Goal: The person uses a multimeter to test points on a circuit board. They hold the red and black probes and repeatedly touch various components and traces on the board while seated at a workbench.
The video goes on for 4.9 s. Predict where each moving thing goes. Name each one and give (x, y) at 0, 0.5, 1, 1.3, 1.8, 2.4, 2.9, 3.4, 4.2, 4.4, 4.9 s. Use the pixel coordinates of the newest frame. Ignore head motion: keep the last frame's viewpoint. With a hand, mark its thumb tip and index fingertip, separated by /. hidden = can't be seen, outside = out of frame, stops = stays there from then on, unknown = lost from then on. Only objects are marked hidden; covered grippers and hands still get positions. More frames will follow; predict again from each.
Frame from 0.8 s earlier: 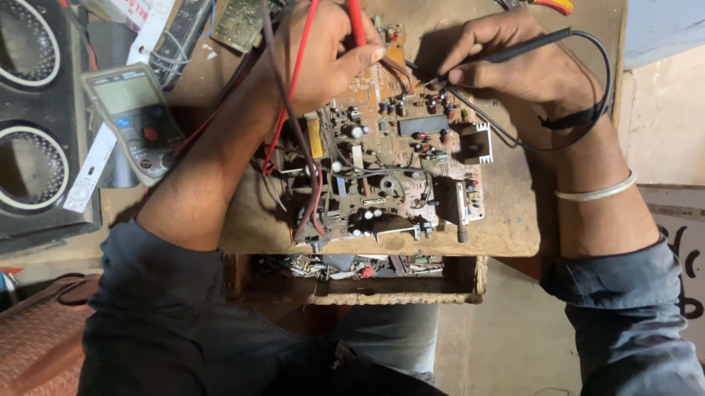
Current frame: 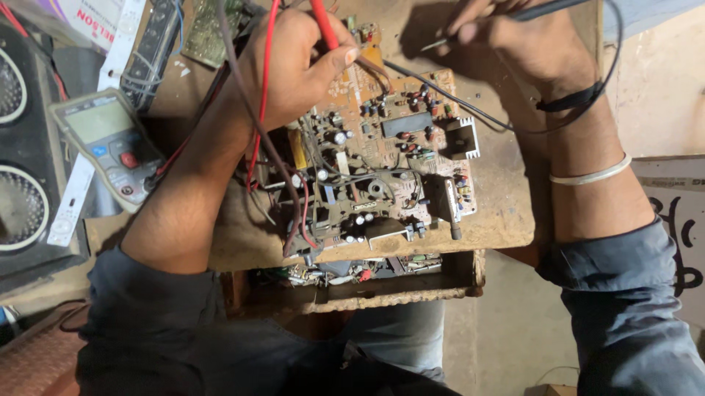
black multimeter probe: (509, 20) (519, 35) (513, 35) (506, 38) (503, 42) hidden hidden (464, 63) (470, 64) (471, 64) (460, 67)
right hand: (464, 42)/(457, 44) (472, 54)/(466, 57) (466, 57)/(459, 57) (463, 59)/(454, 56) (464, 61)/(456, 61) (492, 30)/(479, 23) (486, 35)/(475, 22) (409, 86)/(408, 62) unknown

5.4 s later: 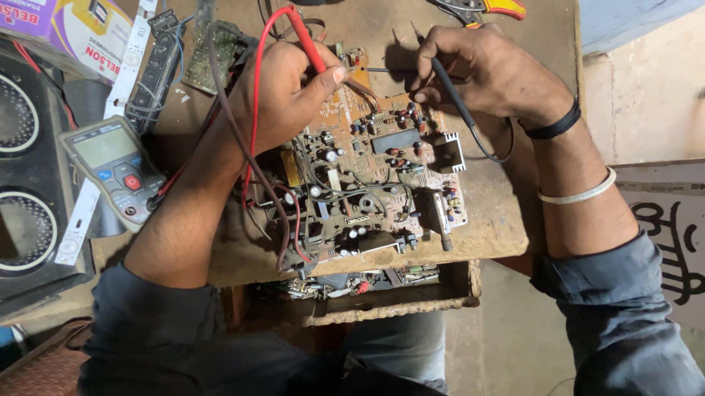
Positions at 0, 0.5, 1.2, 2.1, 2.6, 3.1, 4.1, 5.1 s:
red multimeter probe: (308, 45) (308, 45) (318, 46) (307, 55) (320, 57) (319, 55) (318, 45) (312, 41)
black multimeter probe: (447, 84) (446, 80) (452, 81) (447, 45) (459, 69) (452, 73) (485, 47) (486, 46)
left hand: (342, 75)/(338, 76) (339, 75)/(336, 76) (343, 78)/(334, 76) (336, 83)/(323, 83) (343, 74)/(335, 77) (341, 79)/(333, 79) (344, 77)/(337, 72) (342, 75)/(333, 77)
right hand: (426, 99)/(426, 74) (424, 101)/(428, 74) (425, 102)/(428, 76) (471, 19)/(405, 57) (416, 74)/(399, 73) (411, 82)/(394, 79) (446, 61)/(433, 69) (456, 66)/(449, 79)

